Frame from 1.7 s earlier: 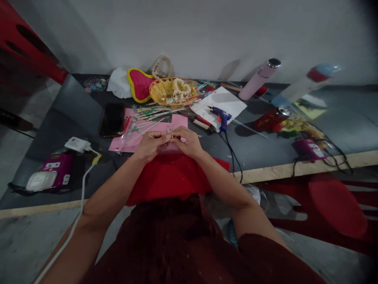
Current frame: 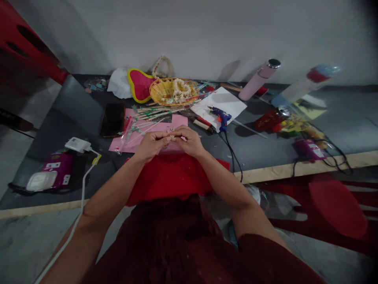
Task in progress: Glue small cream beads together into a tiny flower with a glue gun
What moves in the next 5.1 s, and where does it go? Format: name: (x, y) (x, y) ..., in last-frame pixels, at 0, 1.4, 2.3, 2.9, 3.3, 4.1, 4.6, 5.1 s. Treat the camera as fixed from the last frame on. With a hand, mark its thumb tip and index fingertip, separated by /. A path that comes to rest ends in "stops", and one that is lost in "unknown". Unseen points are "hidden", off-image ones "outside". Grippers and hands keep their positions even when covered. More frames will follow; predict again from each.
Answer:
tiny cream bead flower: (172, 137) (171, 136) (171, 138) (171, 137) (169, 137) (171, 136) (171, 136) (166, 132)
left hand: (172, 139)/(174, 139) (170, 136)/(171, 136) (171, 137)/(172, 139) (171, 136)/(171, 139) (171, 135)/(171, 138) (171, 136)/(172, 136) (170, 135)/(173, 135) (167, 133)/(167, 130)
right hand: (171, 139)/(170, 136) (171, 140)/(169, 133) (171, 140)/(168, 136) (173, 138)/(168, 133) (172, 139)/(168, 133) (173, 137)/(169, 132) (175, 135)/(169, 132) (180, 130)/(176, 126)

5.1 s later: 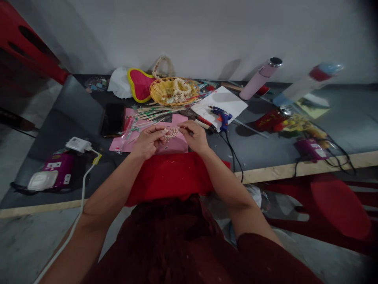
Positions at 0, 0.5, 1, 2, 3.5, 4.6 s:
tiny cream bead flower: (166, 132) (167, 131) (168, 131) (167, 131) (163, 129) (160, 126)
blue hot glue gun: (224, 115) (224, 115) (224, 114) (230, 106) (192, 130) (227, 109)
left hand: (167, 132)/(167, 129) (167, 132)/(167, 130) (168, 132)/(169, 130) (167, 133)/(168, 129) (165, 130)/(164, 128) (162, 128)/(159, 125)
right hand: (180, 129)/(176, 126) (184, 140)/(175, 139) (223, 117)/(221, 112) (225, 117)/(223, 118) (192, 136)/(190, 139) (229, 107)/(221, 119)

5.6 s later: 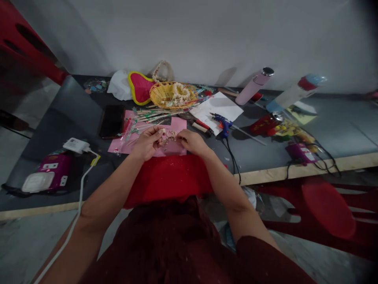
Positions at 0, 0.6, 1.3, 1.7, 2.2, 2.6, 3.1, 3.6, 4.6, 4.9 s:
tiny cream bead flower: (164, 131) (172, 137) (171, 136) (172, 136) (173, 136) (174, 142) (174, 143) (174, 140) stops
left hand: (165, 132)/(164, 130) (172, 137)/(172, 135) (171, 136)/(170, 136) (171, 136)/(170, 136) (171, 138)/(171, 134) (173, 141)/(172, 133) (174, 143)/(173, 134) (174, 142)/(172, 136) (171, 137)/(170, 133) (172, 139)/(172, 136)

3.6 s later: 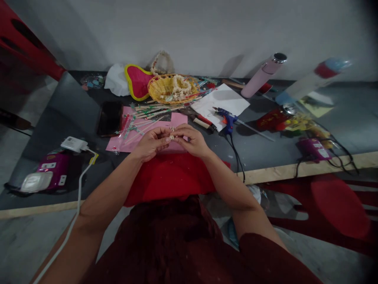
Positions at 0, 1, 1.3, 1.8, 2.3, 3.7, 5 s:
right hand: (174, 140)/(171, 136) (175, 136)/(171, 132) (175, 137)/(170, 133) (174, 138)/(169, 133) (173, 140)/(170, 133) (174, 139)/(172, 127) (173, 139)/(169, 133)

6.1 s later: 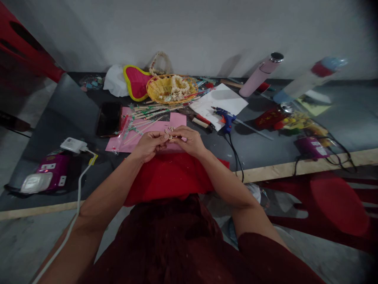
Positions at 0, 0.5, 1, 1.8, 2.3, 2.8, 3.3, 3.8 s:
left hand: (170, 136)/(169, 140) (169, 136)/(171, 136) (169, 136)/(171, 137) (168, 134)/(169, 132) (168, 134)/(169, 131) (170, 138)/(172, 134) (171, 137)/(170, 137) (172, 137)/(170, 139)
right hand: (171, 142)/(168, 136) (172, 142)/(167, 132) (172, 140)/(167, 134) (178, 133)/(171, 133) (181, 130)/(180, 139) (172, 139)/(167, 134) stops

